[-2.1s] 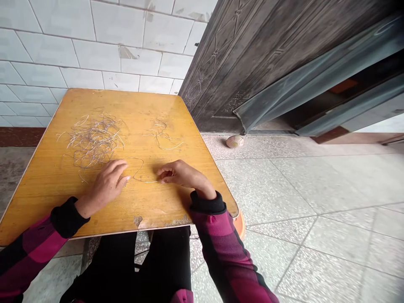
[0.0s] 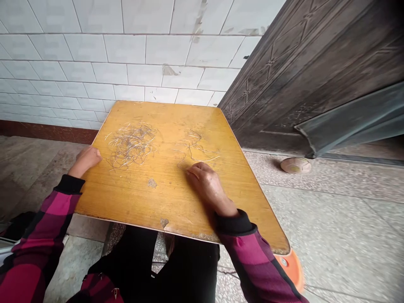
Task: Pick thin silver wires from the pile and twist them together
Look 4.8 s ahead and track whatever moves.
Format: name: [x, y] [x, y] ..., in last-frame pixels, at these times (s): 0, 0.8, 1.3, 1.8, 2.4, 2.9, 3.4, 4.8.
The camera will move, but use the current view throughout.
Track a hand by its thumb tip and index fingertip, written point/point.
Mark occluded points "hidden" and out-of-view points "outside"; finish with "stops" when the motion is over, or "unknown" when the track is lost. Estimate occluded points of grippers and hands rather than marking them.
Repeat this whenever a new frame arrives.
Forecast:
thin bent silver wire: hidden [110, 138] [116, 137] [126, 146] [164, 178] [161, 186] [171, 184] [174, 177]
left hand: [99, 158]/[98, 161] [105, 142]/[105, 145] [113, 135]/[113, 138] [121, 147]/[124, 149] [162, 175]/[158, 179] [159, 173]/[158, 177] [168, 182]/[165, 186] [161, 173]/[161, 178]
right hand: [189, 171]/[185, 173] [184, 175]/[181, 177] [183, 176]/[180, 178] [183, 175]/[180, 176] [172, 188]/[168, 187] [165, 193]/[162, 196] [168, 181]/[170, 182] [175, 175]/[176, 180]

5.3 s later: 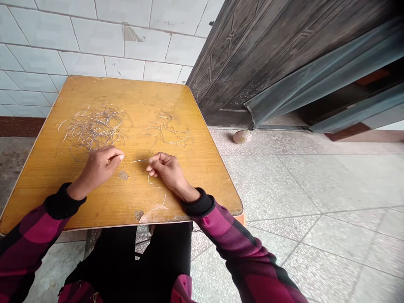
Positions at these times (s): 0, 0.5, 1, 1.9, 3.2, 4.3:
thin bent silver wire: [145, 161] [135, 163] [138, 160] [136, 166] [135, 157] [138, 152]
left hand: [124, 158]/[125, 161] [129, 156]/[128, 166] [139, 165]/[134, 174] [140, 161]/[135, 168] [139, 163]/[134, 168] [137, 162]/[130, 171]
right hand: [147, 159]/[150, 164] [135, 174]/[136, 173] [137, 172]/[138, 177] [136, 170]/[138, 173] [137, 178]/[134, 180] [136, 171]/[133, 172]

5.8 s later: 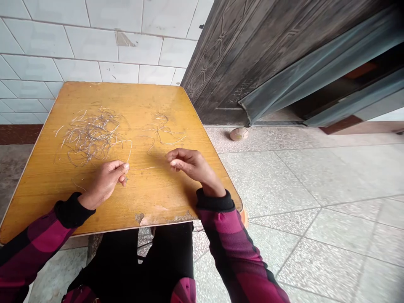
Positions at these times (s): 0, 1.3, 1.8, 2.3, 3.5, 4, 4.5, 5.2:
thin bent silver wire: [130, 153] [140, 171] [144, 173] [153, 179] [163, 124] hidden hidden hidden
long thin silver wire: hidden hidden hidden hidden [91, 143] [85, 162] [87, 161] [117, 155]
left hand: [131, 165]/[126, 174] [140, 176]/[135, 159] [141, 176]/[137, 157] [121, 156]/[117, 142] [87, 139]/[88, 137] [82, 163]/[81, 167] [84, 160]/[84, 167] [116, 159]/[118, 158]
right hand: [168, 163]/[167, 162] [168, 175]/[165, 177] [167, 175]/[166, 173] [177, 167]/[172, 166] [167, 130]/[166, 133] [102, 167]/[100, 169] [91, 169]/[93, 172] [121, 153]/[124, 152]

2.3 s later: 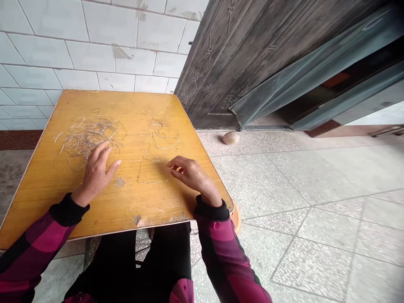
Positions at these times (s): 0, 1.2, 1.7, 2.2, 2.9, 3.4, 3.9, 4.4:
thin bent silver wire: [149, 182] [158, 130] hidden hidden hidden hidden hidden hidden
long thin silver wire: hidden [90, 148] [84, 166] [86, 166] [115, 160] [124, 166] [130, 187] [125, 178]
left hand: [118, 161]/[115, 147] [86, 145]/[87, 143] [81, 167]/[80, 172] [83, 165]/[83, 172] [114, 163]/[116, 162] [114, 165]/[116, 168] [122, 174]/[125, 180] [123, 172]/[121, 182]
right hand: [171, 170]/[167, 169] [161, 135]/[161, 138] [100, 171]/[99, 173] [90, 174]/[92, 176] [119, 157]/[122, 156] [135, 171]/[134, 169] [131, 184]/[126, 184] [126, 178]/[128, 182]

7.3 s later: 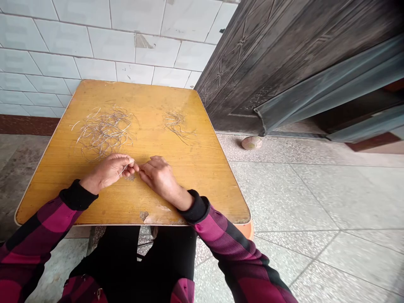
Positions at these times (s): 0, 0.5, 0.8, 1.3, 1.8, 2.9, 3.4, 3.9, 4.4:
long thin silver wire: [134, 168] [132, 172] [131, 171] [130, 170] [131, 167] [128, 175] [132, 169] [129, 169] [124, 175]
left hand: [134, 161]/[133, 167] [126, 154]/[123, 157] [125, 154]/[123, 157] [125, 151]/[120, 153] [120, 151]/[118, 151] [128, 156]/[123, 159] [124, 153]/[120, 155] [120, 145]/[114, 149] [127, 152]/[121, 154]
right hand: [138, 170]/[138, 172] [135, 180]/[134, 188] [134, 181]/[129, 180] [137, 179]/[129, 175] [139, 177]/[131, 171] [139, 188]/[130, 188] [147, 181]/[135, 179] [144, 182]/[132, 180] [137, 190]/[125, 189]

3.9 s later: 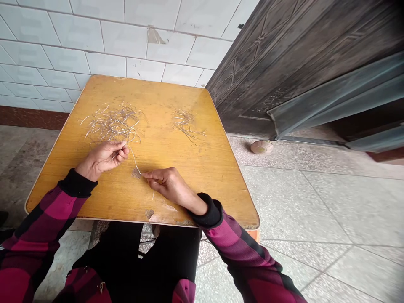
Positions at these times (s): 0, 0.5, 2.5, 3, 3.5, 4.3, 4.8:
long thin silver wire: [136, 166] [132, 172] [140, 176] [151, 166] stops
left hand: [129, 142]/[123, 146] [135, 149]/[129, 151] [149, 159]/[150, 158] [147, 184]/[153, 177] [150, 201]/[149, 183] stops
right hand: [151, 180]/[139, 178] [144, 188]/[132, 186] [149, 187]/[142, 189] [156, 181]/[156, 186] [158, 182]/[157, 186] [161, 184]/[155, 187] [167, 177]/[163, 185]

